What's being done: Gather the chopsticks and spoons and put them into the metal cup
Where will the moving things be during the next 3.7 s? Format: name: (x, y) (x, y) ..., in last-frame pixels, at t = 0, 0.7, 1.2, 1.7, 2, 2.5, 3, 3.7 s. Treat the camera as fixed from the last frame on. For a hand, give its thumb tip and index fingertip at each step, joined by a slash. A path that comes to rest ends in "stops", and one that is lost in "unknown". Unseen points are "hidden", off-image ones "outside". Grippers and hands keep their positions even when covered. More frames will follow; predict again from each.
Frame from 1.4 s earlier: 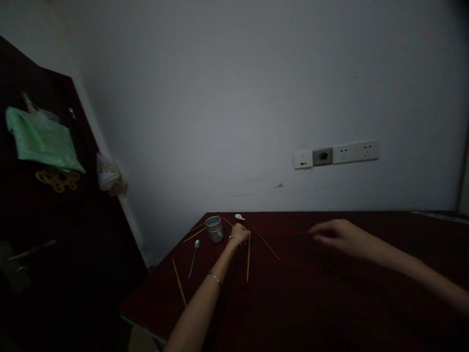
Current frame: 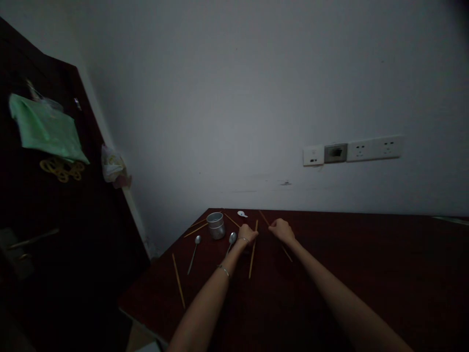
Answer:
wooden chopstick: (254, 248) (290, 252) (294, 257) (294, 258) (295, 260) (294, 267) (288, 287) (284, 279)
darker wooden chopstick: (276, 237) (304, 253) (302, 266) (300, 262) (299, 263) (299, 270) (293, 290) (289, 280)
left hand: (257, 234)/(255, 235) (290, 231)/(288, 235) (296, 236)/(292, 240) (296, 236)/(293, 242) (296, 237)/(293, 245) (294, 241)/(289, 241) (288, 256)/(285, 253) (291, 241)/(280, 246)
right hand: (271, 229)/(271, 228) (296, 240)/(299, 238) (295, 249)/(298, 248) (293, 249)/(295, 249) (294, 250)/(294, 250) (292, 255)/(295, 255) (301, 255)/(304, 262) (291, 226)/(291, 230)

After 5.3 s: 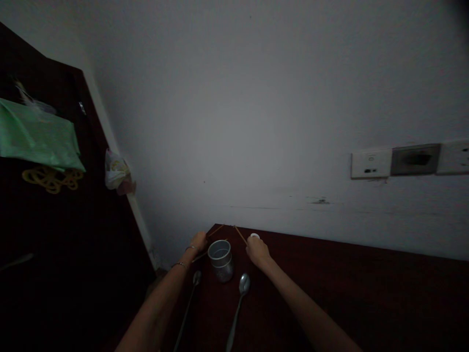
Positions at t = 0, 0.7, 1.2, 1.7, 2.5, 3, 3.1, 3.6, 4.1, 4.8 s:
wooden chopstick: (209, 235) (249, 198) (350, 294) outside outside outside outside outside outside outside
wooden chopstick: (246, 242) (290, 242) (352, 285) (369, 319) outside outside outside outside outside outside
left hand: (208, 241)/(208, 242) (248, 200)/(247, 198) (345, 288)/(337, 282) outside/(384, 346) outside outside (376, 340)/outside outside/(349, 338) outside (315, 260)/(311, 276)
right hand: (251, 245)/(248, 245) (290, 242)/(289, 239) (355, 286)/(357, 284) (376, 324)/(376, 321) outside outside outside outside outside (371, 348)/outside

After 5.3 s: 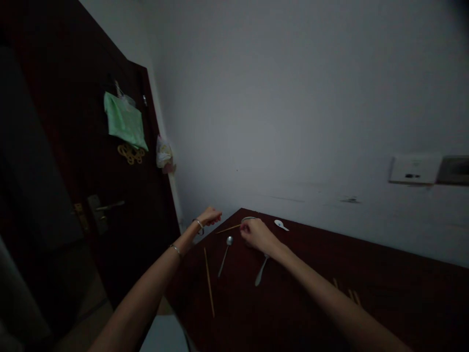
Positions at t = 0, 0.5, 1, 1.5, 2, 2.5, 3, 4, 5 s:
wooden chopstick: (209, 282) (208, 283) (209, 288) (199, 265) (239, 219) (332, 253) (394, 283) (416, 335) outside
wooden chopstick: (231, 228) (230, 229) (231, 229) (225, 219) (264, 202) (381, 270) (413, 288) (414, 338) outside
left hand: (222, 215)/(220, 221) (208, 256)/(201, 263) (209, 263)/(204, 268) (202, 241)/(198, 247) (232, 200)/(234, 204) (323, 223)/(328, 226) (378, 247)/(377, 250) (402, 288)/(397, 296) (343, 291)/(338, 296)
right hand: (244, 232)/(240, 233) (224, 231)/(220, 229) (224, 231)/(222, 233) (219, 219)/(217, 219) (268, 211)/(262, 207) (395, 291)/(371, 278) (419, 309)/(396, 297) (391, 273)/(390, 276) (375, 307)/(382, 312)

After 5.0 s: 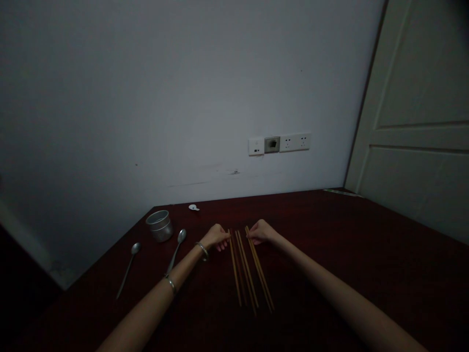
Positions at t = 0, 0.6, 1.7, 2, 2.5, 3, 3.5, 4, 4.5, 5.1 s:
slim long-handled metal spoon: (128, 270) (128, 270) (128, 270) (128, 270) (128, 270) (129, 272) (110, 230) (239, 202) (273, 234) (266, 249)
left hand: (232, 238)/(229, 243) (234, 239)/(230, 245) (230, 234)/(226, 243) (200, 231)/(196, 241) (128, 261)/(120, 272) (136, 263)/(130, 269) (117, 223)/(115, 228) (241, 209)/(241, 209) (267, 238)/(273, 235) (232, 219)/(231, 227)
right hand: (246, 237)/(249, 237) (249, 238)/(251, 232) (239, 231)/(241, 231) (213, 237)/(212, 239) (175, 246)/(171, 251) (185, 242)/(179, 245) (217, 219)/(211, 219) (250, 210)/(249, 214) (261, 218)/(262, 221) (258, 233)/(261, 235)

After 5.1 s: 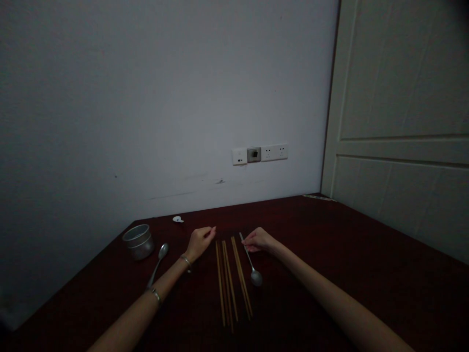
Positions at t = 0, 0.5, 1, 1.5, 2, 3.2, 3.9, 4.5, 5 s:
wider metal spoon: (157, 266) (157, 266) (157, 266) (157, 266) (155, 271) (212, 223) (250, 240) (257, 254) (256, 256)
left hand: (216, 230)/(215, 238) (206, 228)/(208, 238) (207, 230)/(209, 241) (206, 230)/(208, 240) (170, 247)/(169, 250) (214, 227)/(216, 226) (248, 245)/(253, 241) (218, 226)/(220, 227) (208, 226)/(211, 231)
right hand: (242, 242)/(245, 245) (237, 247)/(242, 248) (237, 249)/(243, 247) (238, 243)/(245, 244) (238, 232)/(241, 236) (244, 233)/(245, 238) (248, 228)/(248, 230) (252, 242)/(254, 244) (250, 248)/(254, 248)

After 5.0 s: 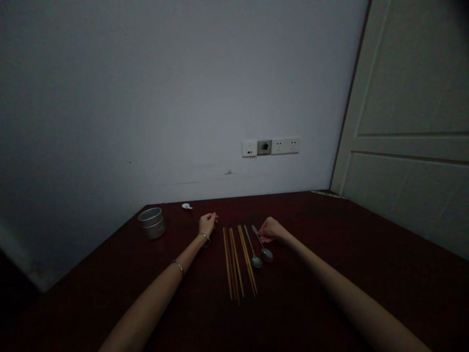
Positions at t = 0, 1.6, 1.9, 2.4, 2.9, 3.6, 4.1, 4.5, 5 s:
white ceramic soup spoon: (187, 206) hidden (212, 200) (264, 213) (272, 229) (270, 236) stops
left hand: (215, 213)/(218, 218) (196, 205)/(194, 206) (215, 191)/(210, 194) (266, 196)/(260, 204) (249, 198)/(249, 205) (226, 211)/(225, 216) (226, 224)/(222, 227) (224, 224)/(226, 226) (227, 210)/(228, 211)
right hand: (255, 236)/(260, 236) (265, 215)/(268, 219) (260, 205)/(261, 210) (262, 207)/(262, 210) (265, 221)/(268, 225) (264, 228)/(268, 232) (265, 227)/(269, 231) (267, 219)/(272, 225) (266, 214)/(269, 219)

